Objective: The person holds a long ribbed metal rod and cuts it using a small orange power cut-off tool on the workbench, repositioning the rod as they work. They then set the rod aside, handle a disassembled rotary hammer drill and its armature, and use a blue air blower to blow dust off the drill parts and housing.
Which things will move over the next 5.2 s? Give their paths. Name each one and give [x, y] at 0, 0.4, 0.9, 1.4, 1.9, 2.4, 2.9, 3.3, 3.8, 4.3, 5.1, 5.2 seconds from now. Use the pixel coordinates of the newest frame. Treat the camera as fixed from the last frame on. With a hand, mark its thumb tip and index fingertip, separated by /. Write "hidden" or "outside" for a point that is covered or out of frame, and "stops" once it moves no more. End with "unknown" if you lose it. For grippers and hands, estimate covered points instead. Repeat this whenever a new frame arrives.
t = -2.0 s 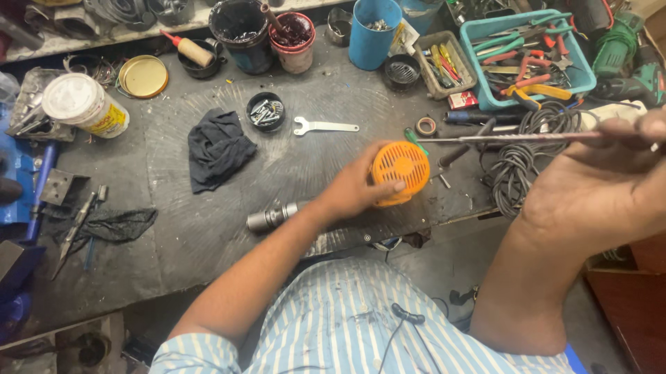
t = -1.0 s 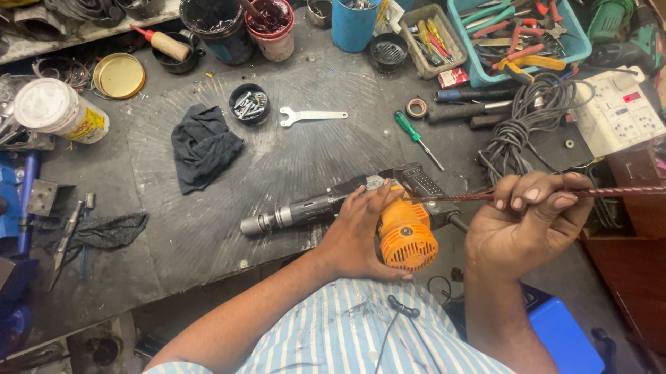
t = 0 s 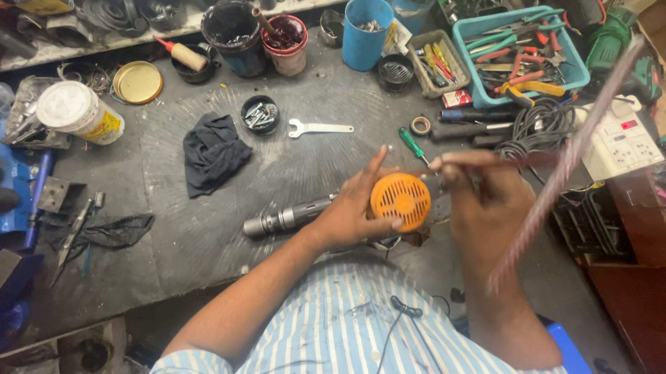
long ribbed red T-handle rod tool: [526, 159] [453, 73] [451, 74] [461, 71] [460, 84] [465, 81] [468, 68] [463, 75] [468, 67] [472, 59] [462, 83] [480, 91]
orange drill motor housing with handle: [401, 203] [395, 170] [397, 178] [403, 173] [404, 173] [405, 177] [404, 181] [402, 181] [393, 177] stops
grey drill gearbox with barrel and chuck: [307, 214] [263, 217] [275, 216] [258, 223] [276, 211] [277, 211] [272, 211] [270, 211] [344, 200] stops
left hand: [399, 227]/[381, 147] [410, 178]/[403, 106] [426, 153]/[412, 133] [427, 169]/[412, 137] [427, 172]/[417, 140] [425, 150]/[422, 135] [420, 138]/[424, 128] [423, 132]/[429, 114] [435, 139]/[421, 115] [432, 127]/[438, 107] [439, 140]/[436, 113] [440, 146]/[452, 118]
right hand: [446, 165]/[449, 158] [428, 91]/[430, 83] [418, 7]/[479, 4] [451, 26]/[494, 53] outside/[477, 13] outside/[509, 37] outside/[494, 33] outside/[496, 41] [446, 70]/[454, 64] [456, 72]/[446, 54] [439, 95]/[465, 96] [445, 97]/[473, 98]

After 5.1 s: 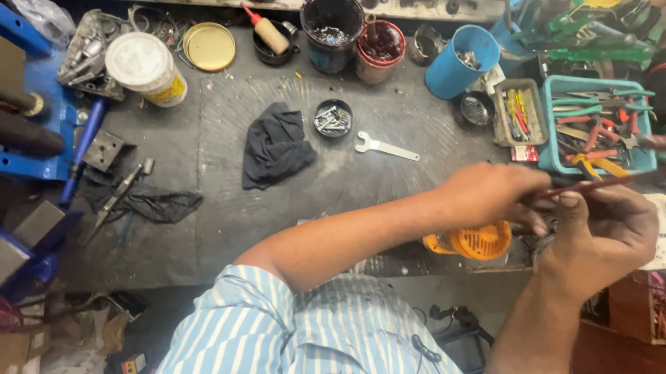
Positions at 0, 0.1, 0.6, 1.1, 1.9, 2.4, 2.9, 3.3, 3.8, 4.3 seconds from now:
long ribbed red T-handle rod tool: [593, 185] [606, 197] [599, 215] [581, 226] [590, 201] [603, 238] [627, 179] [542, 190] [525, 192] [526, 192]
grey drill gearbox with barrel and chuck: [405, 237] [405, 237] [405, 237] [405, 237] [405, 237] [396, 228] [397, 230] [375, 227] stops
left hand: [540, 224]/[542, 195] [534, 226]/[554, 202] [527, 222]/[539, 206] [534, 236]/[549, 225] [517, 216]/[529, 205] [464, 201]/[471, 204] [464, 216]/[467, 210] [399, 142]/[407, 133] [416, 109]/[412, 79] [421, 80]/[436, 64]
right hand: [572, 195]/[595, 201] [569, 192]/[598, 203] [590, 208]/[597, 201] [600, 222]/[580, 211] [552, 196]/[574, 199] [600, 210]/[577, 189] outside [567, 184]/[553, 181] [569, 190]/[554, 183] [574, 239]/[579, 232]

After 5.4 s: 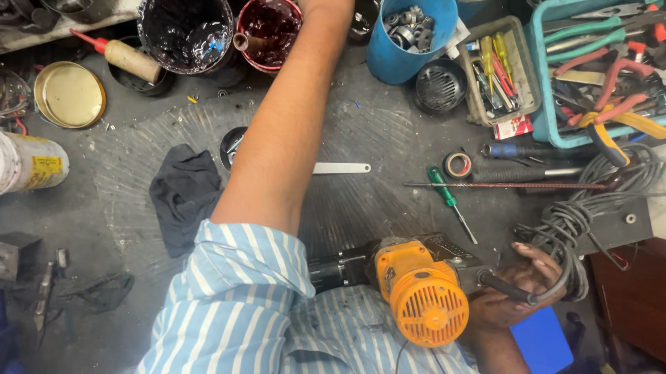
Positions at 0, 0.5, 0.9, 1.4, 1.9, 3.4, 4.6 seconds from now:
orange drill motor housing with handle: [424, 296] [421, 295] [421, 293] [423, 289] [423, 302] [398, 319] [403, 310]
grey drill gearbox with barrel and chuck: [338, 270] [338, 270] [338, 270] [328, 276] [313, 275] [301, 270] [302, 271]
right hand: [522, 310]/[540, 264] [519, 303]/[530, 264] [503, 302]/[511, 266] [507, 307]/[465, 256] [475, 300]/[472, 276] [406, 329]/[403, 281] [399, 332]/[395, 278]

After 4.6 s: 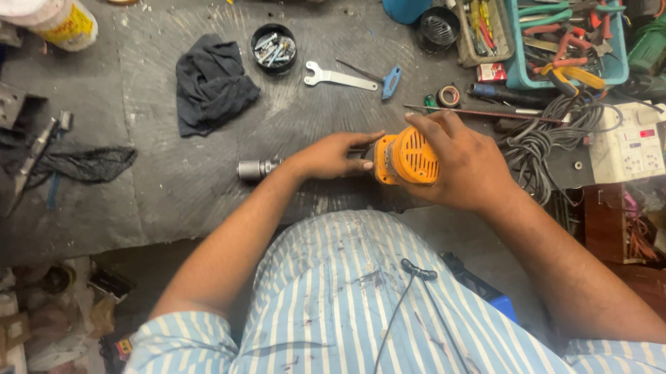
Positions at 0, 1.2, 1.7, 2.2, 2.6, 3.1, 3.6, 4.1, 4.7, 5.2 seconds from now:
orange drill motor housing with handle: [410, 157] [424, 145] [423, 147] [484, 130] [519, 142] [408, 140] [416, 137] [414, 138] [427, 136] [427, 136]
grey drill gearbox with barrel and chuck: [307, 166] [356, 164] [325, 159] [329, 164] [291, 148] [282, 142] [318, 135] stops
green-handled screwdriver: [431, 104] [431, 104] [431, 104] [431, 104] [431, 104] [431, 104] [431, 104] [431, 104] [431, 104] [494, 168]
left hand: [375, 174]/[389, 130] [362, 167]/[364, 155] [365, 175]/[370, 145] [354, 186]/[362, 150] [310, 172]/[314, 131] [295, 163]/[299, 123] [374, 72]/[382, 47] [388, 84]/[386, 59] [421, 117]/[440, 85] [431, 156]/[419, 124]
right hand: [403, 184]/[410, 113] [395, 169]/[442, 120] [398, 169]/[431, 115] [482, 143]/[519, 92] [559, 118]/[551, 101] [400, 111]/[419, 104] [414, 123]/[422, 99] [406, 124]/[424, 99] [464, 160]/[470, 151] [485, 210]/[482, 205]

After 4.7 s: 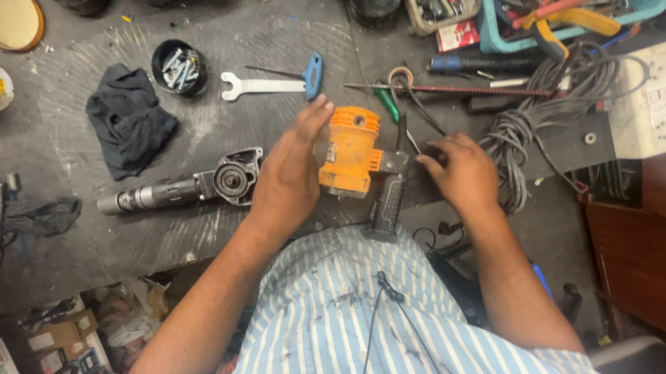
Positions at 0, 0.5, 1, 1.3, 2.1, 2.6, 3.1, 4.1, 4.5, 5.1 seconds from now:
orange drill motor housing with handle: [351, 152] [351, 152] [350, 161] [356, 165] [347, 158] [345, 159] [344, 160] [356, 170] [355, 180] [347, 158]
green-handled screwdriver: [398, 117] [448, 172] [315, 175] [331, 171] [289, 169] [281, 188] [322, 213] [347, 151] [357, 166] [265, 108]
left hand: [318, 147]/[327, 109] [334, 193]/[327, 149] [297, 171]/[317, 178] [326, 161]/[332, 175] [270, 149]/[279, 176] [258, 172]/[271, 195] [283, 235]/[290, 243] [350, 132]/[336, 161] [361, 129]/[349, 159] [339, 198]/[335, 177]
right hand: [423, 159]/[432, 146] [449, 219]/[447, 211] [345, 132]/[344, 118] [332, 145]/[333, 121] [328, 131]/[328, 123] [329, 130]/[329, 123] [325, 130]/[326, 123] [330, 131]/[328, 112] [326, 121]/[331, 113] [328, 131]/[327, 124]

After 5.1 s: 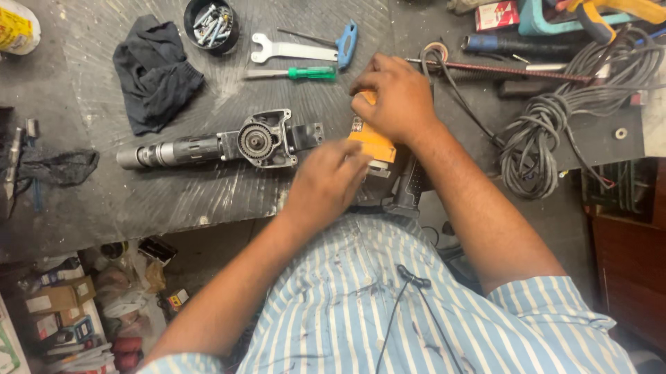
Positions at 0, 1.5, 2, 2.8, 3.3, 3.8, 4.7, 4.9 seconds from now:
orange drill motor housing with handle: [371, 133] [388, 123] stops
motor armature with fan and end plate: [377, 168] [328, 200] [306, 233] [261, 324] [263, 331] [299, 305] [289, 316] [286, 315]
left hand: [367, 165]/[366, 142] [301, 233]/[308, 223] [275, 279]/[276, 270] [233, 352]/[218, 344] [238, 360]/[222, 353] [271, 363]/[233, 272] [265, 362]/[242, 288] [261, 362]/[244, 285]
right hand: [358, 100]/[357, 93] [351, 227]/[353, 212] [307, 236]/[311, 229] [285, 314]/[280, 300] [284, 320]/[280, 308] [300, 314]/[306, 279] [288, 331]/[291, 294] [282, 332]/[285, 294]

